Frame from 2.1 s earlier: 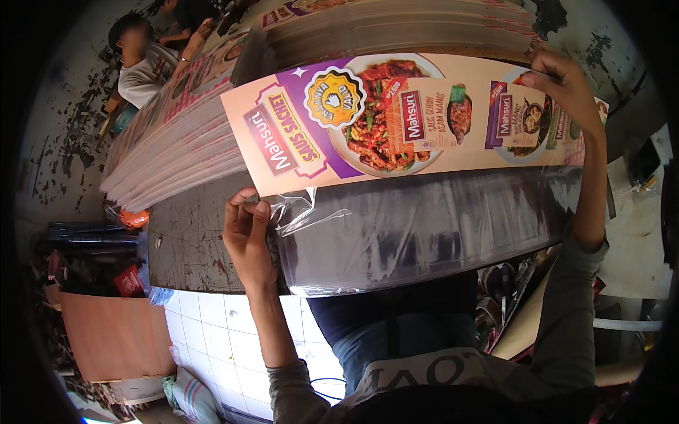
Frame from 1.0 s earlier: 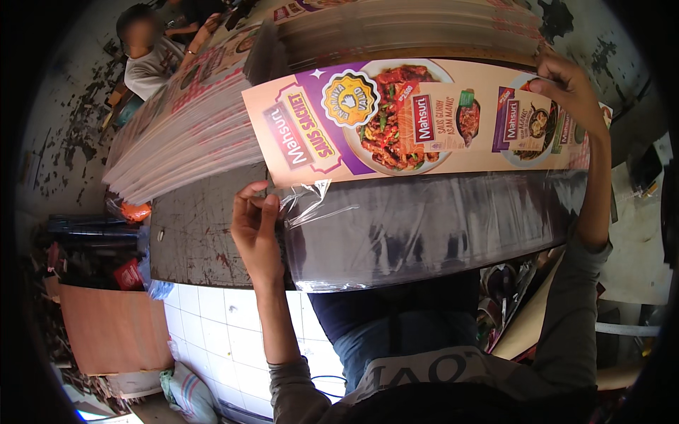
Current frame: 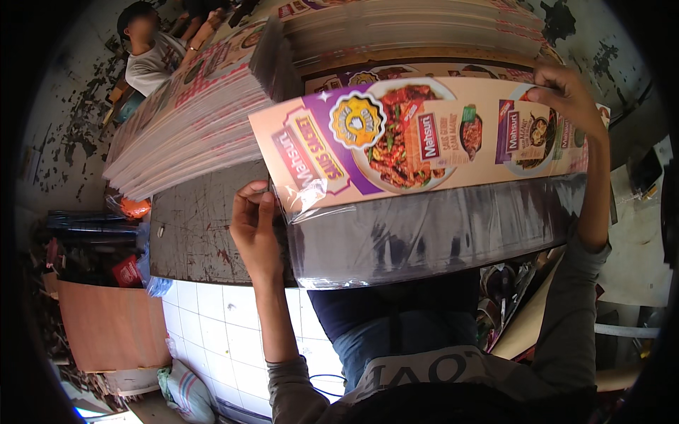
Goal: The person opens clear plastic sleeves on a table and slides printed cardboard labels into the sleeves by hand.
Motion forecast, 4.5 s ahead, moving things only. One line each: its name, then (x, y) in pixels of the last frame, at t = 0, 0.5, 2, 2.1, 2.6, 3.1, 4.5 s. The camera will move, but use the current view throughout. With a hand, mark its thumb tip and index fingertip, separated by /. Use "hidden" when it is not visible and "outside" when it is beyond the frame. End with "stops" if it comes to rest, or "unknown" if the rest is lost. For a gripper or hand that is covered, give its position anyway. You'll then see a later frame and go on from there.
printed Mahsuri cardboard label: (448, 135) (439, 139) (443, 170) (442, 172) (441, 176) (441, 182) (445, 191)
left hand: (269, 193)/(265, 184) (272, 193)/(269, 183) (367, 205)/(340, 137) (367, 220)/(345, 145) (366, 215)/(347, 150) (355, 202)/(345, 154) (348, 177)/(343, 154)
right hand: (530, 89)/(544, 93) (507, 109)/(508, 96) (554, 137)/(549, 118) (555, 140)/(550, 122) (554, 142)/(552, 124) (551, 136)/(551, 128) (549, 134)/(554, 136)

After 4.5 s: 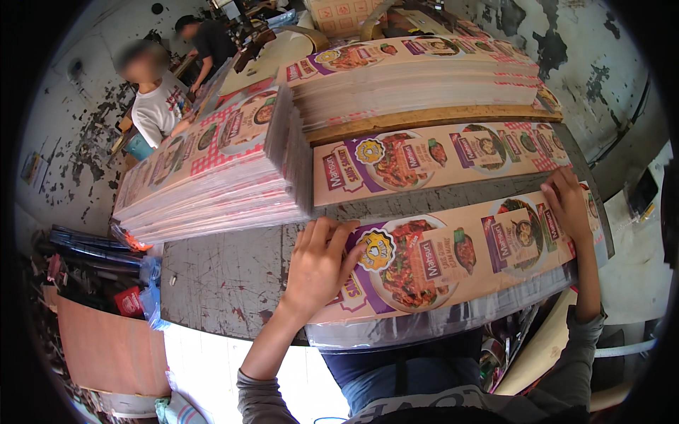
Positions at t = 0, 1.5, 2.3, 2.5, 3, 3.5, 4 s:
left hand: (358, 247)/(352, 226) (348, 304)/(321, 251) (335, 276)/(314, 242) (330, 274)/(315, 242) (332, 274)/(312, 242) (333, 271)/(315, 243) (334, 271)/(319, 244)
right hand: (546, 186)/(551, 186) (548, 189)/(553, 186) (567, 208)/(569, 191) (568, 211)/(572, 191) (569, 211)/(571, 189) (567, 209)/(571, 192) (566, 205)/(572, 192)

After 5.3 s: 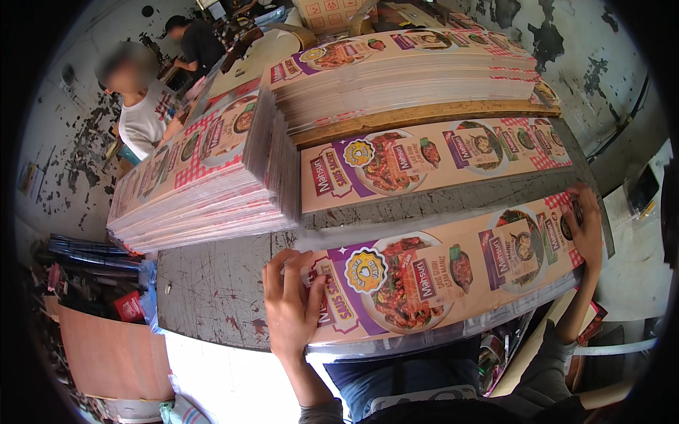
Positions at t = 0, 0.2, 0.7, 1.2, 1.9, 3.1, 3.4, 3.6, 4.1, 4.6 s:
clear plastic sleeve: (443, 282) (443, 282) (443, 284) (444, 285) (444, 283) (444, 268) stops
left hand: (319, 278)/(305, 258) (319, 278)/(305, 257) (318, 278)/(304, 256) (314, 279)/(303, 259) (320, 282)/(305, 267) (309, 250)/(299, 254) stops

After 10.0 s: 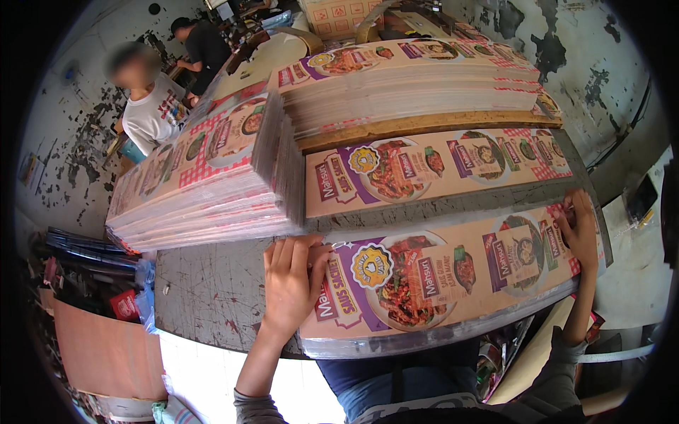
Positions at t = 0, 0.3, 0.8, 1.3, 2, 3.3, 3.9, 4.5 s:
left hand: (323, 256)/(316, 243) (322, 255)/(315, 247) (321, 256)/(313, 250) (320, 254)/(312, 250) (322, 255)/(315, 248) (319, 255)/(314, 253) (320, 249)/(317, 245) (314, 244)/(312, 240)

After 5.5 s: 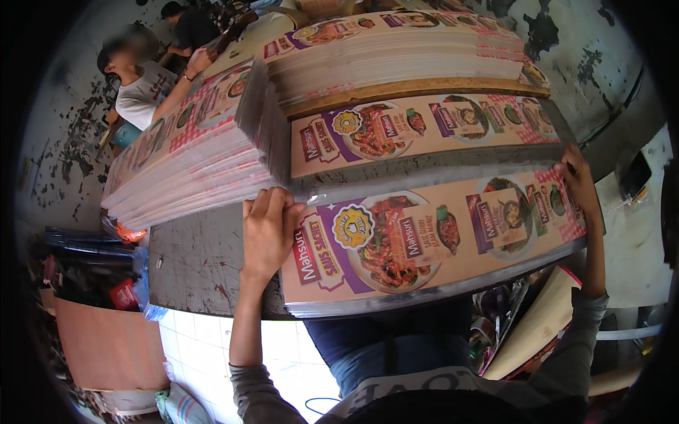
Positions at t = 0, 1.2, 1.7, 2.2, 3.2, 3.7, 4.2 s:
printed Mahsuri cardboard label: (429, 233) (425, 235) (429, 232) (429, 233) (428, 217) (454, 201) (407, 208)
clear plastic sleeve: (429, 229) (425, 230) (429, 228) (429, 228) (428, 213) (454, 196) (406, 204)
left hand: (298, 206)/(287, 206) (282, 283)/(270, 264) (277, 278)/(278, 263) (279, 271)/(278, 260) (267, 302)/(251, 251) (283, 306)/(261, 253) (436, 329)/(424, 265)
right hand: (558, 166)/(567, 167) (587, 200)/(592, 189) (593, 201)/(593, 193) (609, 209)/(596, 193) (537, 269)/(548, 214) (585, 219)/(574, 199) (547, 215)/(529, 199)

